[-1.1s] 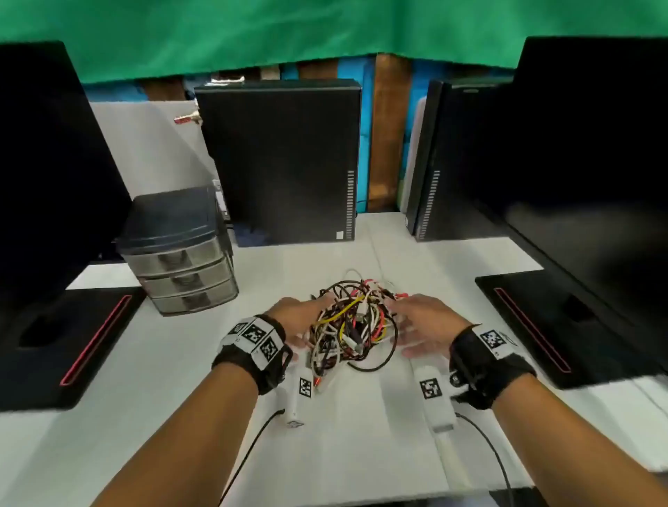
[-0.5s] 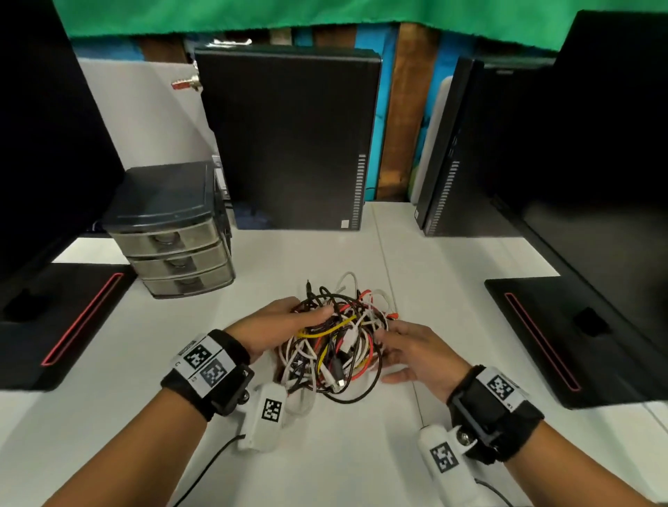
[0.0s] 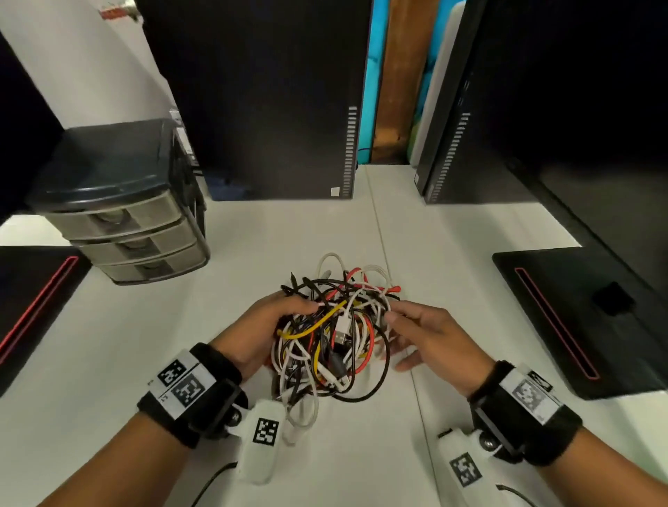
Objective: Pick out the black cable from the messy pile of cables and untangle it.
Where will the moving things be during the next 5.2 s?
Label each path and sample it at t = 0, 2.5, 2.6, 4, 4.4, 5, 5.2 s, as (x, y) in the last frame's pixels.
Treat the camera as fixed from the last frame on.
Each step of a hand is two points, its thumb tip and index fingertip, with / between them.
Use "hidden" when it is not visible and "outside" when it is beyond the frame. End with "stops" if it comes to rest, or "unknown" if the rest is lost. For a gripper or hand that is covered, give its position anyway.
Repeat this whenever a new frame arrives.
tangled bundle of multicolored cables: (334, 338) (337, 311) (343, 318) (356, 359) (358, 362) (351, 355) (364, 368)
left hand: (316, 308)/(326, 313) (328, 287)/(336, 308) (333, 301)/(351, 306) (345, 349)/(356, 277) (342, 338)/(359, 295) (346, 324)/(345, 289) (364, 329)/(361, 307)
right hand: (386, 314)/(369, 308) (422, 280)/(409, 282) (411, 296)/(396, 295) (413, 318)/(390, 309) (408, 321)/(388, 298) (419, 326)/(388, 313) (423, 335)/(389, 318)

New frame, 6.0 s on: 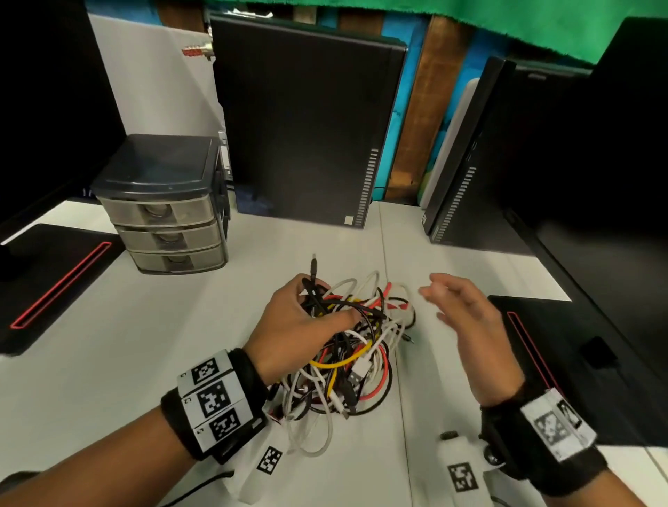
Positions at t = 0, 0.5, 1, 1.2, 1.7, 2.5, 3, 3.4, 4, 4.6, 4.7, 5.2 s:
tangled bundle of multicolored cables: (344, 345) (343, 347) (355, 353) (349, 350) (331, 342) (344, 333) (346, 313) (344, 313) (305, 283) (301, 240) (307, 245) (300, 268)
left hand: (357, 312)/(336, 297) (355, 316)/(330, 295) (373, 322)/(340, 301) (354, 304)/(330, 298) (339, 297)/(314, 295) (351, 306)/(357, 310) (356, 307)/(355, 303) (339, 292)/(345, 291) (289, 259)/(296, 261) (274, 238)/(301, 232) (279, 240)/(312, 236) (270, 264)/(298, 255)
right hand: (433, 286)/(425, 277) (374, 331)/(377, 319) (391, 327)/(388, 328) (382, 336)/(387, 332) (409, 315)/(400, 320) (360, 347)/(365, 358) (371, 352)/(369, 348) (375, 323)/(359, 324) (408, 373)/(413, 395) (351, 373)/(341, 355) (328, 369)/(321, 365) (357, 380)/(352, 379)

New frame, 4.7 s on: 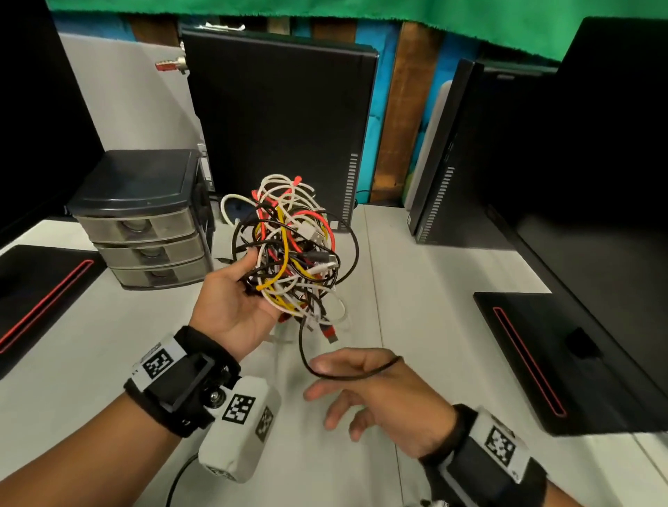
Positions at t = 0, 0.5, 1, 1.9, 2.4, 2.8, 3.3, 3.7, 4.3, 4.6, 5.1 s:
tangled bundle of multicolored cables: (289, 251) (284, 275) (296, 273) (331, 302) (331, 305) (336, 319) (342, 342) (349, 319) (332, 313) (334, 306) (335, 320)
left hand: (261, 248)/(294, 242) (254, 273)/(281, 262) (264, 270)/(292, 260) (304, 298)/(337, 297) (308, 305)/(340, 299) (321, 308)/(377, 310) (372, 323)/(391, 342) (358, 327)/(376, 318) (342, 293)/(360, 310) (332, 298)/(352, 312) (326, 315)/(343, 324)
right hand: (314, 374)/(308, 370) (344, 383)/(340, 383) (380, 308)/(381, 322) (370, 319)/(362, 314) (396, 296)/(393, 297) (376, 317)/(368, 307) (375, 343)/(357, 332) (397, 308)/(387, 302) (413, 291)/(413, 302) (434, 286)/(434, 265) (419, 296)/(416, 295)

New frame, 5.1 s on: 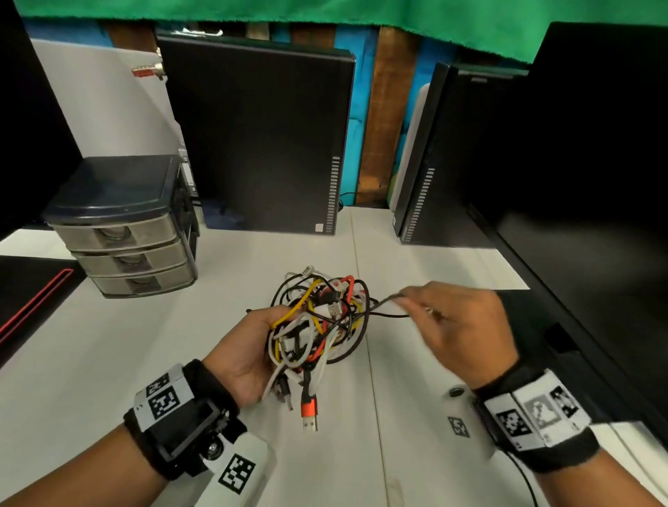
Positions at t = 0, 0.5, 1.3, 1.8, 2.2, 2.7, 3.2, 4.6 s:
tangled bundle of multicolored cables: (316, 322) (308, 319) (305, 299) (321, 305) (328, 312) (322, 312) (334, 320) (320, 321)
left hand: (307, 318)/(324, 326) (296, 314)/(317, 311) (282, 307)/(312, 297) (319, 327)/(335, 311) (330, 331)/(339, 306) (322, 342)/(338, 320) (332, 353)/(344, 323) (319, 342)/(330, 314)
right hand: (397, 296)/(396, 295) (374, 323)/(374, 290) (368, 315)/(355, 329) (373, 328)/(370, 337) (372, 329)/(361, 325) (374, 327)/(364, 326) (378, 298)/(372, 292) (381, 307)/(367, 301)

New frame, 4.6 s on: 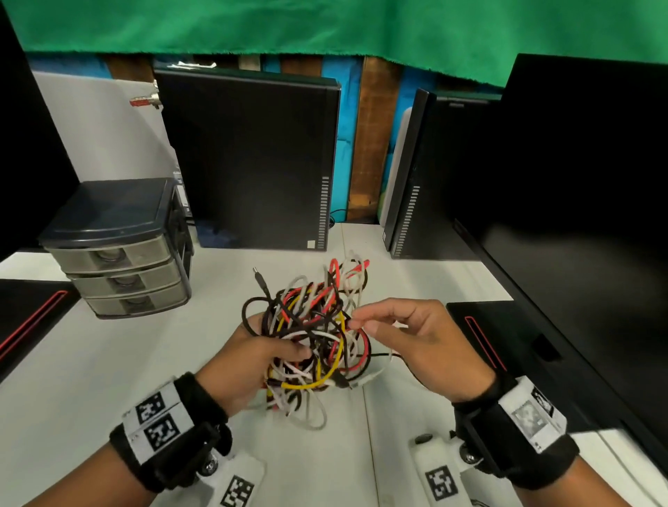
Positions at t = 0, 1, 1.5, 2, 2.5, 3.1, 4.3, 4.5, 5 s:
tangled bundle of multicolored cables: (310, 337) (288, 311) (303, 321) (302, 324) (316, 329) (320, 333) (289, 309) (297, 312) (304, 316)
left hand: (309, 358)/(320, 330) (275, 346)/(302, 313) (295, 366)/(320, 330) (301, 353)/(319, 330) (298, 358)/(317, 322) (320, 353)/(332, 327) (281, 325)/(297, 305) (276, 326)/(291, 304) (295, 332)/(304, 315)
right hand: (368, 321)/(355, 316) (345, 336)/(338, 348) (354, 325)/(347, 338) (347, 349)/(344, 364) (374, 301)/(364, 300) (346, 331)/(347, 337) (346, 352)/(333, 361) (346, 353)/(336, 364) (347, 342)/(342, 356)

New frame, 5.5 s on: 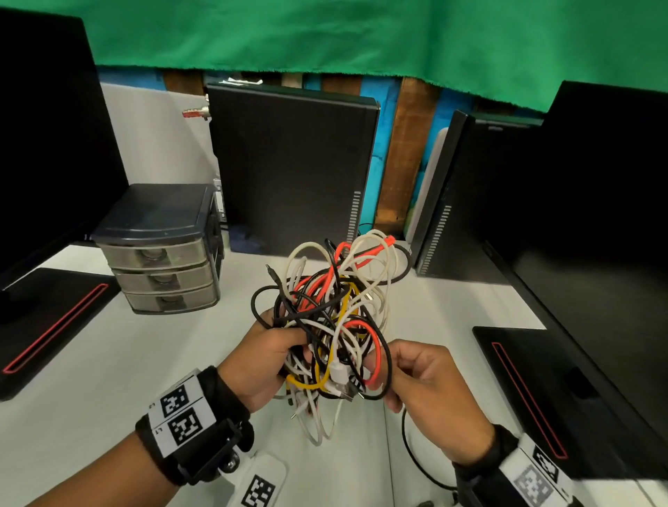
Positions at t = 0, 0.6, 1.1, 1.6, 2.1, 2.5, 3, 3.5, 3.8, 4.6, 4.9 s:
tangled bundle of multicolored cables: (327, 326) (341, 336) (344, 338) (335, 333) (354, 341) (342, 336) (312, 336) (294, 348) (274, 340) (339, 381) (344, 397)
left hand: (316, 333)/(326, 323) (334, 340)/(345, 329) (332, 338)/(352, 323) (322, 331)/(342, 314) (343, 351)/(358, 325) (334, 343)/(348, 312) (302, 328)/(316, 311) (281, 335)/(286, 335) (266, 324)/(270, 321) (327, 373)/(335, 354) (343, 397)/(339, 383)
right hand: (377, 367)/(364, 375) (375, 371)/(367, 375) (373, 371)/(368, 379) (396, 330)/(392, 321) (374, 340)/(384, 359) (403, 336)/(406, 342) (484, 292)/(450, 299) (509, 293)/(481, 310) (451, 299)/(438, 313) (358, 367)/(350, 351) (359, 389)/(353, 386)

